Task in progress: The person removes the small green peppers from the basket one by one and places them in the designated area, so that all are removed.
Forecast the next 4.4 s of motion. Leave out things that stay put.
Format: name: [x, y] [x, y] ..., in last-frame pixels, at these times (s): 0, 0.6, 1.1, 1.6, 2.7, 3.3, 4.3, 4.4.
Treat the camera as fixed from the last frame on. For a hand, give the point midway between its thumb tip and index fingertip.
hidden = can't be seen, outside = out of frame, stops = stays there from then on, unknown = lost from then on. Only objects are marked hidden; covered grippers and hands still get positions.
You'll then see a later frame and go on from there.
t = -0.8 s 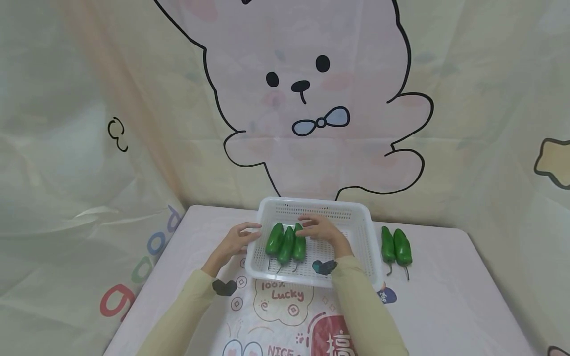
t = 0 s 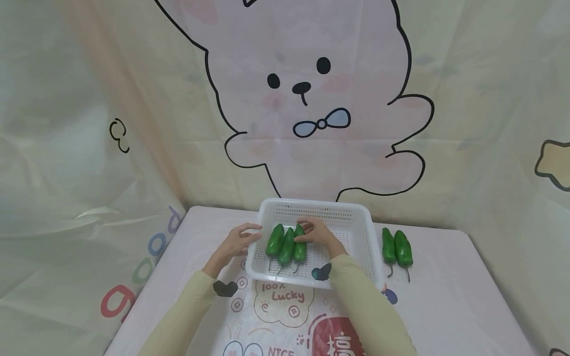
small green pepper: [300, 245] [302, 246] [302, 246] [302, 244] [301, 224] [309, 219] [333, 225] [336, 226]
right hand: [299, 232] [300, 233] [301, 232] [302, 229] [304, 208] [312, 204] [337, 207] [340, 208]

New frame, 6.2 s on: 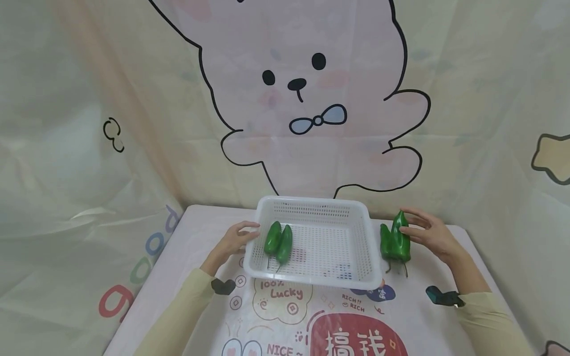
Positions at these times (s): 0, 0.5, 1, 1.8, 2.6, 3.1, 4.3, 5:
small green pepper: [400, 238] [416, 241] [421, 246] [419, 250] stops
right hand: [406, 221] [421, 224] [426, 231] [424, 235] [425, 234] [427, 229] [379, 216] [346, 208]

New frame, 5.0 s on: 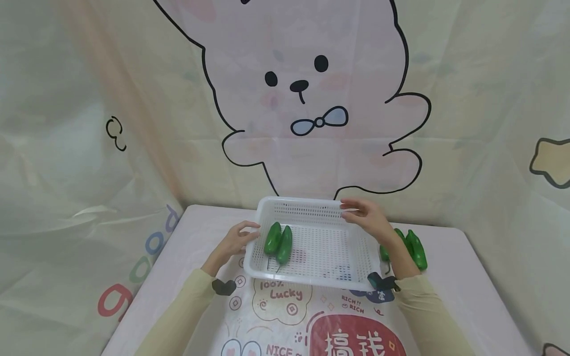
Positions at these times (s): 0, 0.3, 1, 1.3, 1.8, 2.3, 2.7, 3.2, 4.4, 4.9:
right hand: [347, 209] [335, 208] [321, 212] [311, 211] [301, 218] [293, 225] [290, 228] [287, 230] [287, 230] [288, 225]

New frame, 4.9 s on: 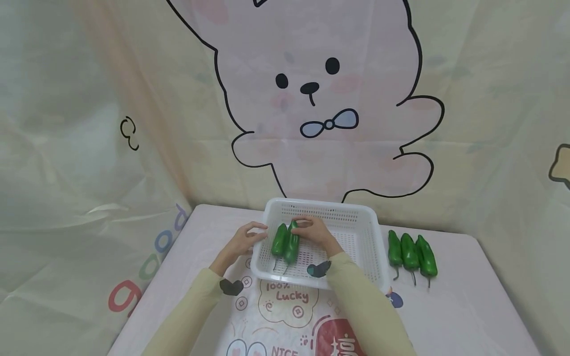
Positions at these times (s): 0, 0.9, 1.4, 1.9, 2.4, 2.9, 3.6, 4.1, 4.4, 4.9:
small green pepper: [292, 244] [295, 229] [299, 228] [311, 227] [321, 225] [331, 228] [346, 231] [366, 236] [378, 236] [398, 244]
right hand: [296, 226] [301, 212] [304, 212] [315, 209] [326, 206] [336, 209] [354, 215] [373, 219] [387, 219] [406, 228]

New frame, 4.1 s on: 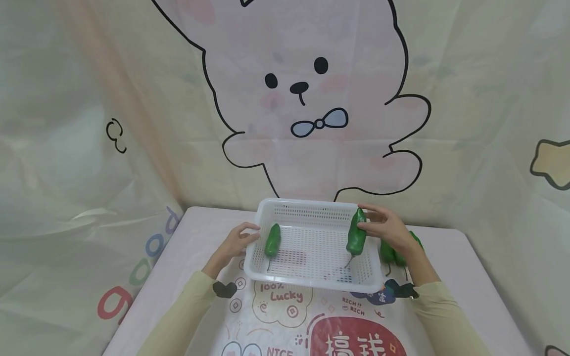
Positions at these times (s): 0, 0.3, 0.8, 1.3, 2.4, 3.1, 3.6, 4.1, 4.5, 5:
small green pepper: [357, 233] [369, 233] [390, 241] [415, 246] [441, 252] [436, 256] stops
right hand: [364, 217] [377, 216] [396, 225] [423, 231] [447, 237] [440, 241] [440, 242] [441, 243] [443, 242] [449, 238]

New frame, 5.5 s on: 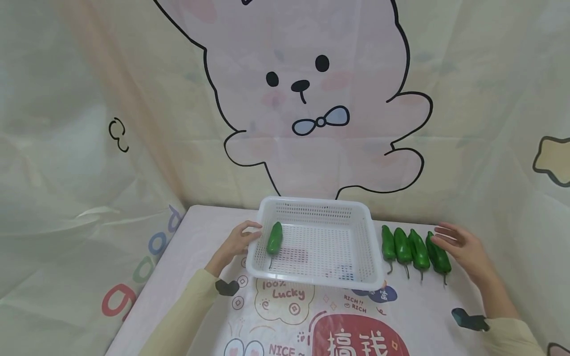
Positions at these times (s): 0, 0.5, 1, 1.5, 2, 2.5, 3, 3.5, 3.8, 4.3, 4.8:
right hand: [441, 233] [417, 227] [390, 218] [371, 212] [351, 207] [329, 205] [311, 210] [300, 215] [295, 216] [287, 219] [280, 223]

